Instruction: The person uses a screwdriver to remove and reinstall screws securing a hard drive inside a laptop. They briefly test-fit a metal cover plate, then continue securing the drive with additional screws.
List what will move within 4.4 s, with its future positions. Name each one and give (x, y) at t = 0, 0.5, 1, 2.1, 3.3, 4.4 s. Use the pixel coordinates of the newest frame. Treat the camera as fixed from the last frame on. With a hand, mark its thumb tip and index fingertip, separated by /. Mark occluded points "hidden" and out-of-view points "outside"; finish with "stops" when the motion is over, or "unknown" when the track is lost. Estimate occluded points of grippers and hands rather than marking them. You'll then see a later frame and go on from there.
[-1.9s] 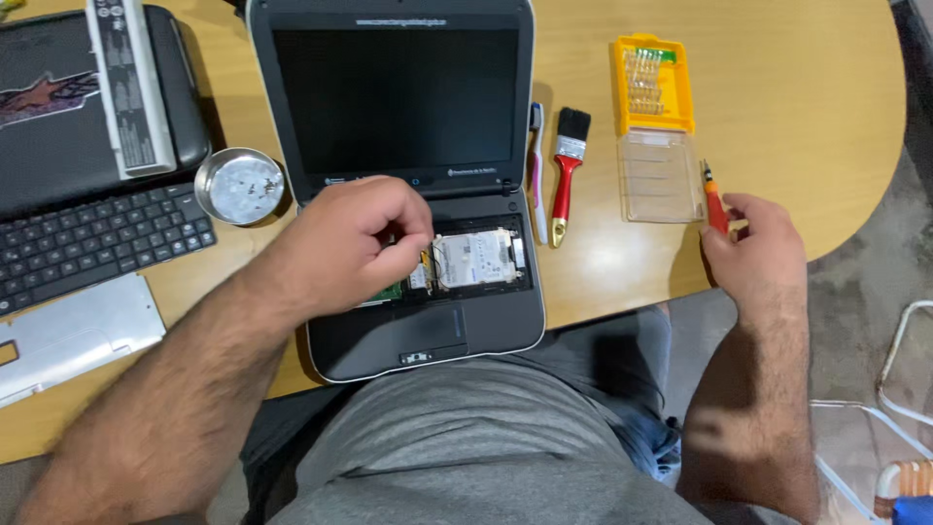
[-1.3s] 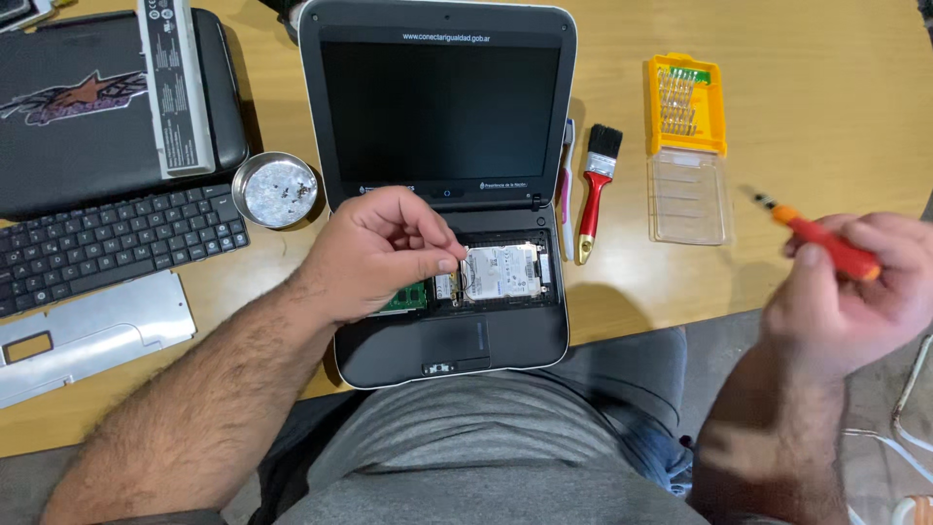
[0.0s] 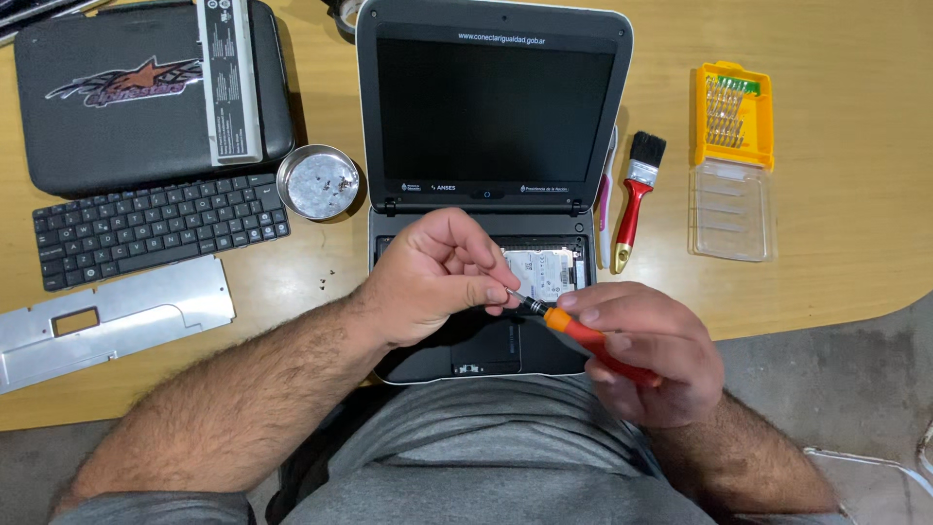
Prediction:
red and orange screwdriver: (586, 335) (598, 326) (553, 294) (509, 299) (531, 306) (548, 311)
tiny dark screw: (509, 290) (517, 290) hidden hidden hidden (499, 309)
left hand: (502, 294)/(486, 262) (518, 302)/(503, 281) (458, 281)/(459, 274) (444, 304)/(448, 305) (485, 308)/(482, 307) (501, 320)/(487, 307)
right hand: (599, 370)/(615, 347) (600, 358)/(618, 316) (544, 310)/(589, 267) (497, 316)/(516, 287) (532, 331)/(559, 296) (556, 339)/(597, 307)

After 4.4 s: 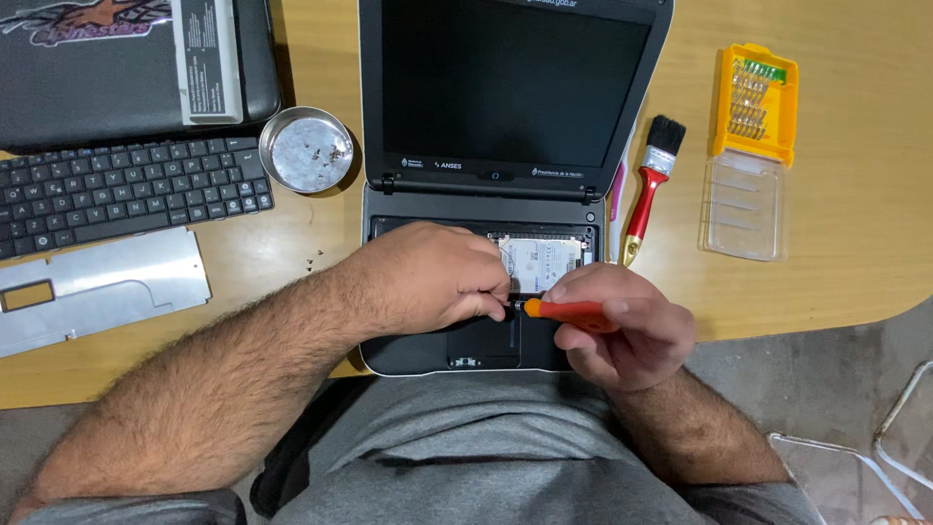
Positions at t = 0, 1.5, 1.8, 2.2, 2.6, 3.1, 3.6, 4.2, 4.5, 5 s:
red and orange screwdriver: (563, 311) (577, 308) (576, 309) (579, 311) (575, 319) (546, 315) (552, 297) (517, 291) (515, 293) (507, 294)
left hand: (506, 313)/(491, 299) (508, 312)/(498, 305) (508, 306)/(501, 305) (510, 305)/(503, 305) (512, 310)/(505, 309) (507, 309)/(500, 307) (480, 245)/(479, 243) (457, 277)/(469, 271) stops
right hand: (569, 342)/(618, 311) (583, 338)/(635, 308) (591, 340)/(644, 310) (591, 343)/(646, 316) (567, 346)/(620, 328) (541, 327)/(577, 321) (547, 307)/(578, 292) (510, 303)/(529, 281) (506, 303)/(523, 283) (501, 303)/(514, 283)

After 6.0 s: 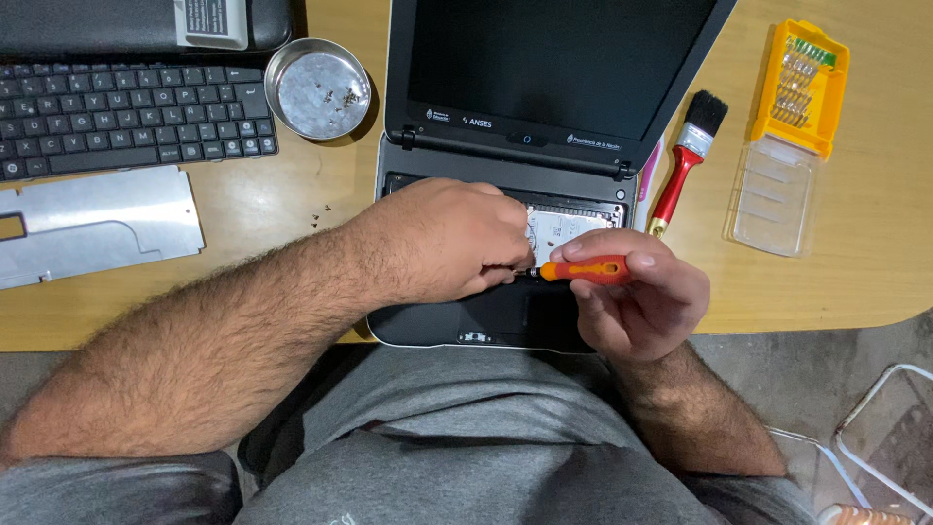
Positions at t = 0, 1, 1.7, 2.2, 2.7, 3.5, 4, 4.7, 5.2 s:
red and orange screwdriver: (579, 270) (559, 282) (552, 275) (535, 273) (530, 272) (536, 278) (532, 275) (536, 276) (527, 273)
left hand: (512, 272)/(508, 265) (508, 278)/(504, 272) (477, 262)/(487, 250) (475, 254)/(482, 251) (480, 258)/(484, 252) (521, 263)/(518, 256) (490, 197)/(497, 196) (488, 214)/(495, 216) (489, 219)/(484, 216)
right hand: (578, 285)/(640, 259) (549, 301)/(597, 283) (541, 287)/(572, 271) (530, 284)/(551, 267) (522, 279)/(542, 268) (524, 303)/(546, 280) (536, 288)/(551, 284) (520, 308)/(559, 287) (545, 287)/(547, 269)

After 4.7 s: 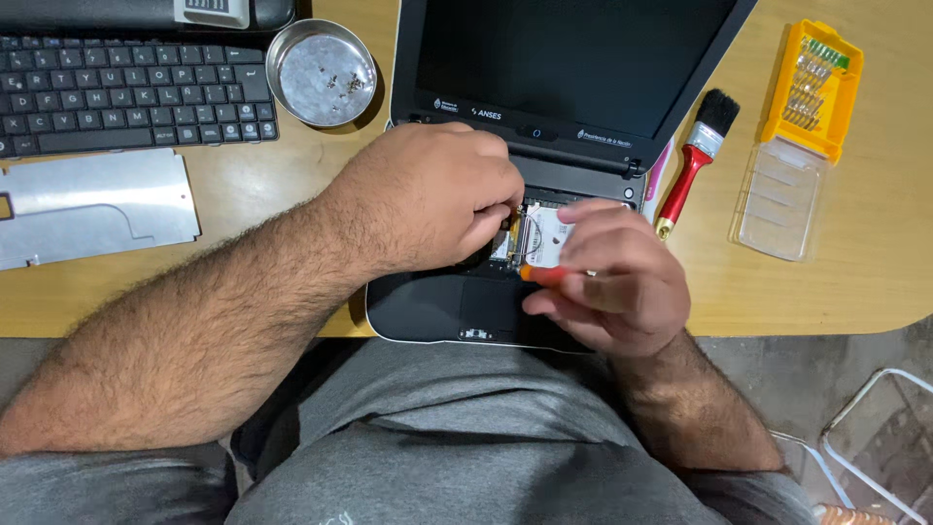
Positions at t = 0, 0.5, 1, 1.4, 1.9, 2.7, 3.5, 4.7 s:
red and orange screwdriver: (544, 276) (536, 273) (544, 267) (549, 266) (540, 268) (539, 264) (540, 275) (567, 277)
left hand: (495, 209)/(501, 212) (495, 215)/(490, 212) (496, 216)/(496, 213) (497, 221)/(492, 218) (493, 220)/(491, 217) (498, 219)/(489, 218) (503, 220)/(501, 217) (303, 220)/(296, 203)
right hand: (526, 307)/(567, 288) (553, 287)/(558, 270) (523, 294)/(570, 260) (557, 290)/(572, 264) (525, 292)/(563, 272) (530, 272)/(557, 266) (523, 287)/(538, 279) (550, 287)/(580, 276)

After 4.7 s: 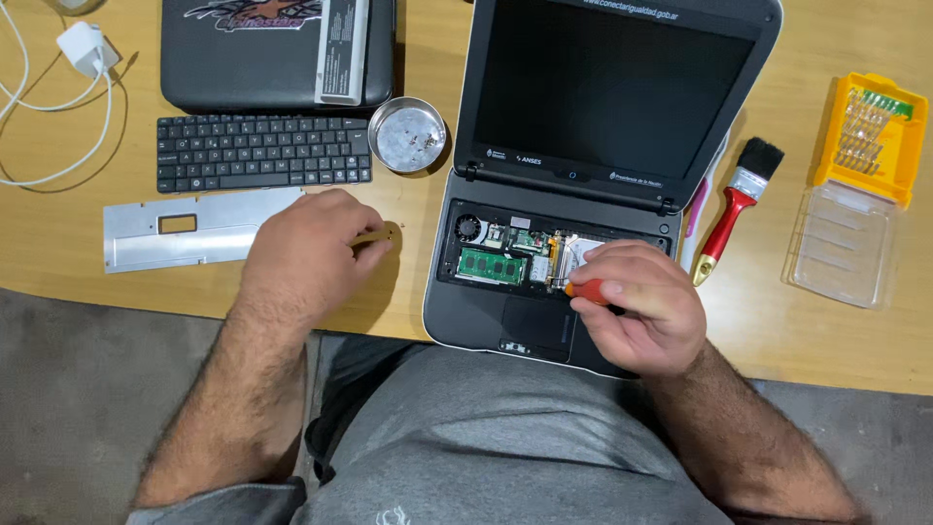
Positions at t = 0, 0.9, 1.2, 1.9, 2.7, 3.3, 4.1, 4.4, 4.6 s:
red and orange screwdriver: (586, 290) (591, 290) (591, 291) (598, 289) (610, 287) (678, 270) (684, 288) stops
tiny dark screw: hidden hidden hidden hidden hidden (580, 244) (588, 258) stops
left hand: (381, 243)/(377, 230) (376, 242)/(379, 234) (377, 243)/(380, 232) (379, 251)/(383, 235) (444, 260)/(444, 257) (582, 241)/(574, 240) (590, 261)/(582, 265) stops
right hand: (574, 302)/(595, 287) (576, 297)/(596, 289) (575, 296)/(597, 287) (580, 297)/(606, 287) (592, 293)/(623, 285) (672, 280)/(729, 279) (687, 315)/(750, 314) (685, 319)/(750, 315) (676, 325)/(749, 318)

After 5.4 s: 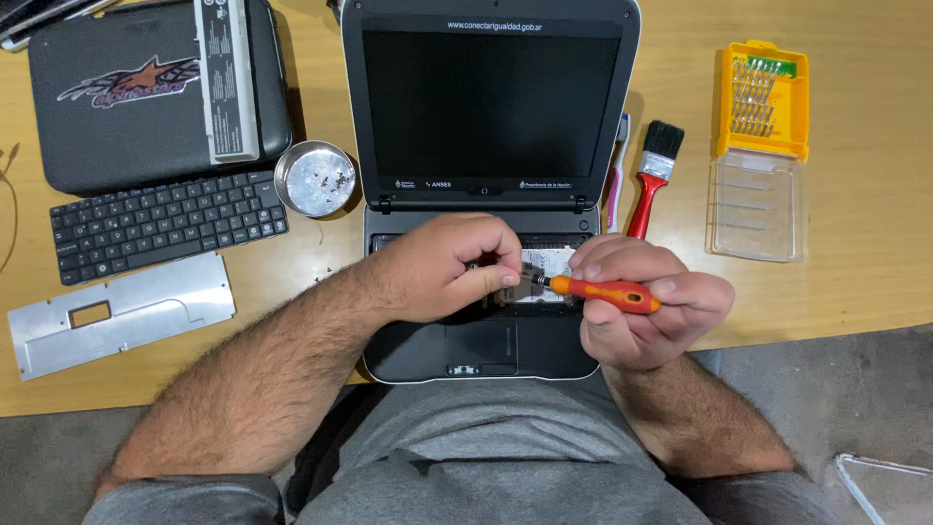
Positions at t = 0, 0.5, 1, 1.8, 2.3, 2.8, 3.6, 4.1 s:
red and orange screwdriver: (595, 290) (649, 244) (628, 242) (618, 239) (612, 245) (602, 245) (616, 247) (614, 245)
left hand: (520, 278)/(514, 272) (510, 338)/(537, 292) (504, 378)/(531, 285) (500, 377)/(531, 286) (499, 377)/(529, 288) (503, 372)/(528, 292) stops
right hand: (593, 316)/(662, 293) (641, 251)/(703, 234) (615, 248)/(653, 221) (599, 249)/(639, 222) (597, 251)/(635, 239) (614, 252)/(619, 238) (582, 249)/(636, 249) (620, 247)/(627, 243)

